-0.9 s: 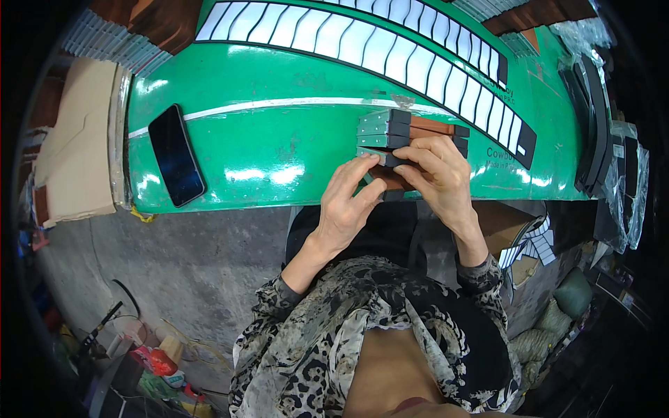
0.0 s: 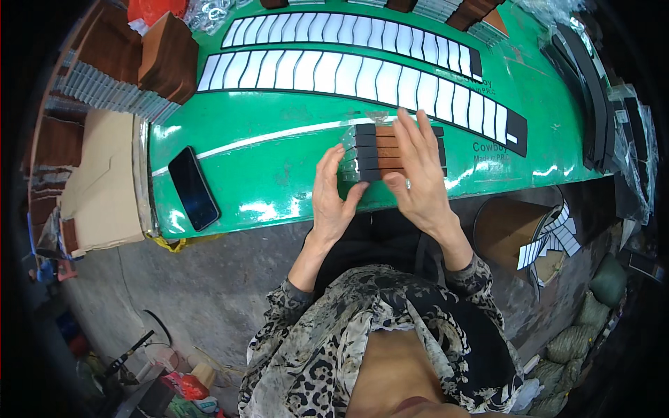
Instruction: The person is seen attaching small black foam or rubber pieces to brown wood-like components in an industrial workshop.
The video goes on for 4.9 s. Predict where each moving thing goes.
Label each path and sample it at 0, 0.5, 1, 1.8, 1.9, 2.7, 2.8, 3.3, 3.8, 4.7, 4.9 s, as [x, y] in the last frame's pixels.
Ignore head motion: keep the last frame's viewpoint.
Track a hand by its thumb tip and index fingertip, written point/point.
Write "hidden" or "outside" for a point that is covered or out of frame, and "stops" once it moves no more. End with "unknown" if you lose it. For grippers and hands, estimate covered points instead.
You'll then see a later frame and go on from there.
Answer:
bundle of brown wood-like panels with black foam pads: [393, 149] [393, 149] [393, 150] [380, 152] [380, 153] [437, 166] [440, 167] [470, 181] [470, 196] [524, 89] [527, 40]
left hand: [362, 183]/[340, 150] [362, 181]/[344, 144] [360, 182]/[337, 117] [354, 187]/[339, 122] [352, 188]/[334, 122] [408, 197]/[390, 147] [412, 191]/[397, 151] [437, 206]/[423, 147] [442, 209]/[426, 157] [477, 151]/[447, 111] [411, 155]/[402, 128]

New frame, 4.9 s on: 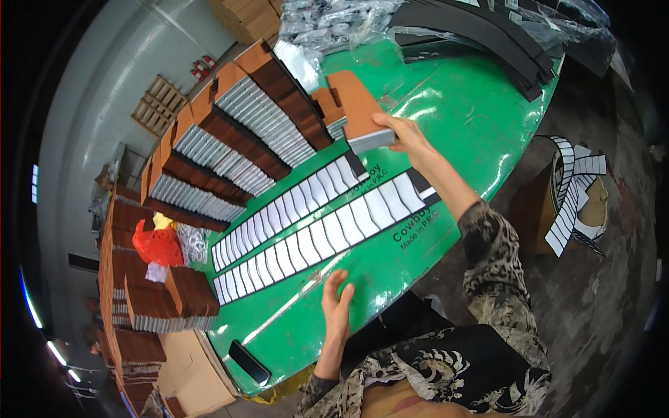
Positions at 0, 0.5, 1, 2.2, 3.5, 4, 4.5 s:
bundle of brown wood-like panels with black foam pads: [355, 110] [330, 89] [327, 93] [343, 100] stops
left hand: [352, 286]/[338, 270] [333, 297]/[324, 287] [336, 295]/[326, 284] [330, 295]/[326, 287] [315, 296]/[312, 289] [216, 306]/[205, 315] [216, 305]/[204, 312]
right hand: [376, 118]/[377, 126] [337, 79]/[346, 89] [330, 84]/[346, 90] [356, 103]/[351, 102] [398, 75]/[388, 78] [400, 121]/[395, 113] [236, 271]/[236, 267]

